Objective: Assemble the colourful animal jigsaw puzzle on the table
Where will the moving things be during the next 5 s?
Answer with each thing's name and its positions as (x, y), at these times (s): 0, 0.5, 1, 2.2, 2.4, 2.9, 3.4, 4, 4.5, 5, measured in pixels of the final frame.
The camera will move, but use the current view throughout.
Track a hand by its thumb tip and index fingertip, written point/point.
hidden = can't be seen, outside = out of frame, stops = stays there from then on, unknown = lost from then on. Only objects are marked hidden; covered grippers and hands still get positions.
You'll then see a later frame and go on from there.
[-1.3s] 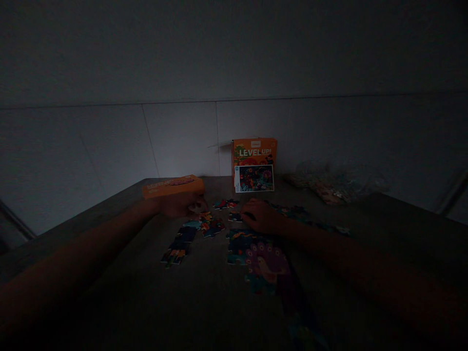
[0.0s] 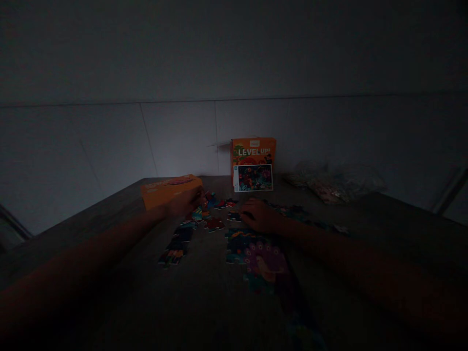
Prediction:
dark patterned puzzle piece: hidden hidden hidden (252, 205) (250, 204) (243, 194) (250, 206) hidden hidden hidden
left hand: (206, 200)/(203, 200) (206, 199)/(203, 206) (218, 214)/(222, 212) (261, 217)/(263, 202) (258, 216)/(262, 198) (248, 204)/(250, 193) (262, 216)/(262, 206) (263, 217)/(265, 203) (254, 211)/(257, 202) (265, 220)/(276, 220)

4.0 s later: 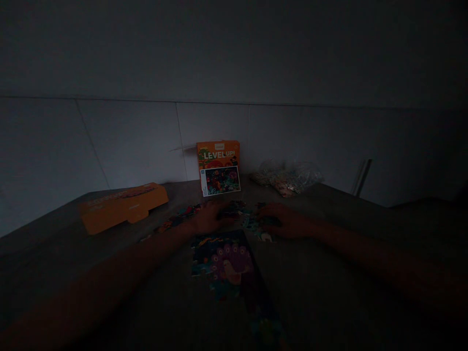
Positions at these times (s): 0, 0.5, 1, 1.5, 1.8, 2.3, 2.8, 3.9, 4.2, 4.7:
dark puzzle piece with cream patch: (296, 221) (296, 221) (296, 221) (308, 233) (310, 237) (296, 237) stops
teal puzzle piece with white patch: hidden hidden hidden (292, 224) (292, 224) (290, 221) (263, 234) (212, 322) (214, 328) (216, 341)
left hand: (231, 219)/(233, 205) (223, 214)/(226, 204) (233, 222)/(243, 220) (232, 222)/(242, 219) (232, 222)/(242, 220) (232, 222)/(241, 219) (242, 263)/(256, 236) (205, 309)/(223, 301) outside/(228, 345) outside/(237, 300)
right hand: (263, 229)/(255, 220) (264, 226)/(256, 218) (292, 215)/(289, 214) (305, 236)/(304, 231) (305, 238)/(306, 232) (291, 234)/(295, 228) (264, 245)/(269, 237) (229, 272)/(220, 273) stops

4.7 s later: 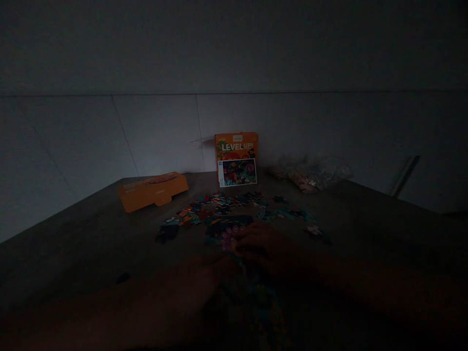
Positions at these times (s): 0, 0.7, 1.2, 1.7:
teal puzzle piece with white patch: (233, 310) (233, 316) (231, 316) (234, 322)
left hand: (221, 323)/(252, 281) outside/(255, 297) outside/(260, 296) outside/(249, 300)

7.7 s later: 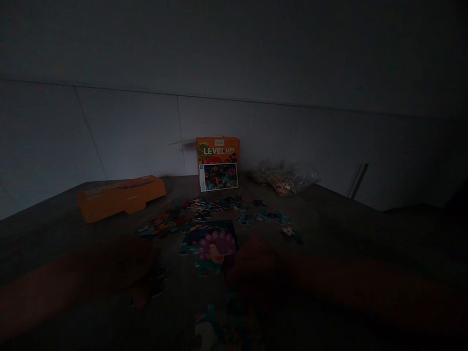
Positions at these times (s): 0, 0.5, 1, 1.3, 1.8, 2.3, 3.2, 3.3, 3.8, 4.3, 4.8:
teal puzzle piece with orange markings: (156, 284) (156, 284) (156, 284) (156, 284) (156, 284) (156, 284) (176, 270) (187, 269) (161, 249) (141, 233) hidden
right hand: (238, 288)/(231, 288) (238, 286)/(232, 288) (236, 285)/(231, 289) (236, 281)/(231, 288) (237, 270)/(229, 280) (236, 265)/(229, 275) (234, 266)/(227, 275) (231, 268)/(228, 276) (224, 267)/(221, 270) (228, 236)/(230, 234) (229, 238)/(229, 230)

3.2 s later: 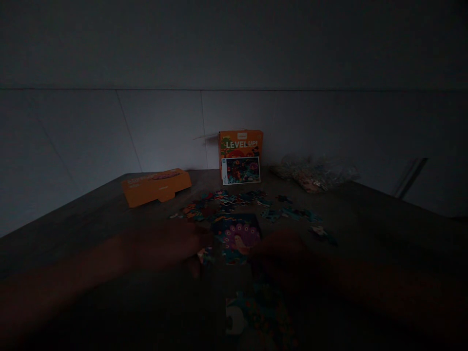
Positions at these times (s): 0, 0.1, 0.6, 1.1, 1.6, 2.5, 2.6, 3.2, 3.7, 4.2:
teal puzzle piece with orange markings: (205, 255) (215, 256) (190, 235) (172, 220) hidden hidden hidden hidden (173, 222) (173, 222)
navy blue puzzle piece: hidden hidden (172, 230) (172, 230) (176, 225) (186, 218) (186, 218) (201, 235) (238, 235) (241, 237)
left hand: (196, 267)/(211, 257) (206, 263)/(217, 257) (226, 265)/(234, 253) (167, 238)/(176, 214) (165, 240)/(174, 220) (183, 228)/(187, 212) (184, 227)/(186, 214) (196, 232)/(194, 232) (231, 253)/(228, 243) (225, 240)/(228, 236)
right hand: (262, 259)/(255, 266) (259, 260)/(255, 267) (253, 258)/(248, 261) (253, 229)/(254, 227) (254, 231)/(252, 224) (253, 231)/(252, 226) (252, 230)/(252, 226) (250, 230)/(250, 227) (247, 244)/(249, 244) (247, 238)/(255, 258)

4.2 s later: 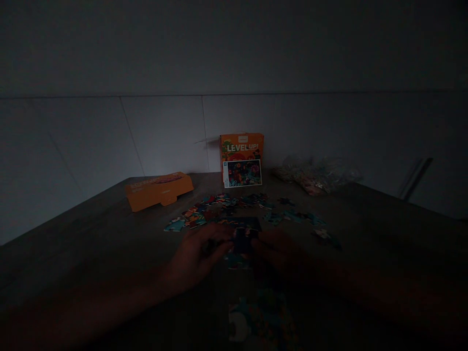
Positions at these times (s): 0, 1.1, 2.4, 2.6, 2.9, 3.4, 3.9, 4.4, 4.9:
navy blue puzzle piece: (244, 241) (244, 242) (243, 249) (245, 252) (242, 246) (243, 256) (247, 270) (242, 239) (245, 239)
left hand: (228, 244)/(230, 240) (229, 247)/(229, 248) (234, 261)/(241, 260) (231, 247)/(235, 252) (231, 254)/(242, 229) (235, 262)/(238, 252) (235, 263)/(238, 265) (230, 252)/(246, 248) (232, 256)/(245, 251)
right hand: (249, 241)/(258, 262) (251, 241)/(263, 261) (247, 250)/(257, 257) (252, 256)/(258, 260) (251, 238)/(252, 247) (249, 246)/(258, 259) (248, 253)/(266, 265) (249, 237)/(250, 244) (254, 234)/(250, 234)

